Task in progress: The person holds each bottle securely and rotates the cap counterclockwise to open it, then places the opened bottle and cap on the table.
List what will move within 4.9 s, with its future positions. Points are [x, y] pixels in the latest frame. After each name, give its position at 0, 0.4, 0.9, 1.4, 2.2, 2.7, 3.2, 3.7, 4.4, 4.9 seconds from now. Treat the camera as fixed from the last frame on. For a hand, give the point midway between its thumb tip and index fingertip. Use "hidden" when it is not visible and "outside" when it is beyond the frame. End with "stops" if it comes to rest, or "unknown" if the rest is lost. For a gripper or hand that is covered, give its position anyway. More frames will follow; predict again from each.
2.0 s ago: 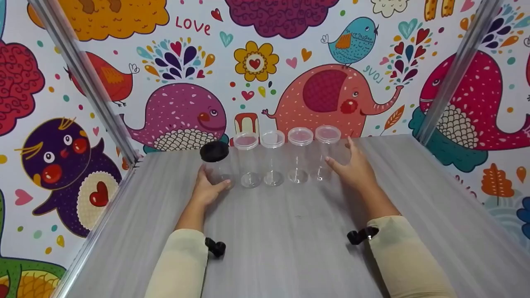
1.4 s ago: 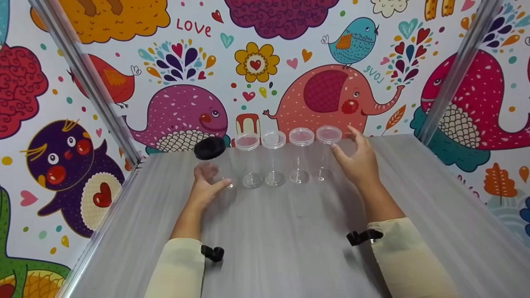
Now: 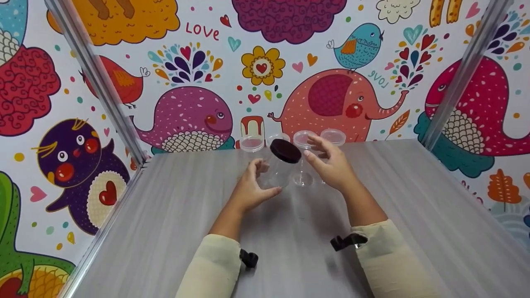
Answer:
black screw cap: [286, 151] [295, 154] [299, 158] stops
right hand: [305, 148] [294, 153] [293, 158] stops

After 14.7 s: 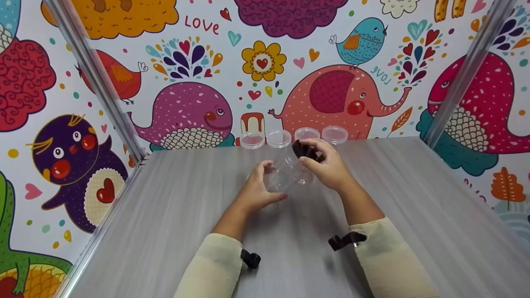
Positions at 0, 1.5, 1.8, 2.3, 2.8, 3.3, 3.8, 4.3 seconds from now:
clear plastic jar: [282, 172] [212, 154] [195, 155] [167, 164] [156, 170] stops
black screw cap: [306, 151] [335, 148] [354, 143] [369, 151] [355, 165] [351, 171] [348, 169] [346, 168]
left hand: [280, 183] [214, 165] [195, 168] [169, 176] [159, 183] [157, 183] stops
right hand: [301, 155] [334, 145] [355, 138] [373, 146] [355, 166] [353, 175] [356, 174] [358, 168]

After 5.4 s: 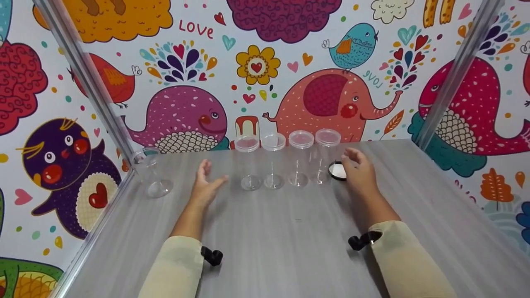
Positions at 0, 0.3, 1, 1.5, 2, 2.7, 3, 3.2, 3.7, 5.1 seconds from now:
clear plastic bottle: [248, 166] [248, 166] [249, 166] [243, 161] [246, 155] [265, 158] [272, 157] [277, 158] [281, 163] [282, 166]
translucent screw cap: [247, 143] [247, 143] [247, 143] [241, 134] [247, 129] [274, 134] [285, 134] [293, 136] [300, 147] [303, 153]
left hand: [215, 171] [234, 171] [249, 173] [245, 169] [248, 167] [265, 169] [269, 168] [273, 170] [274, 175] [274, 179]
right hand: [344, 155] [343, 154] [344, 154] [346, 151] [346, 145] [341, 144] [336, 145] [331, 146] [314, 154] [300, 157]

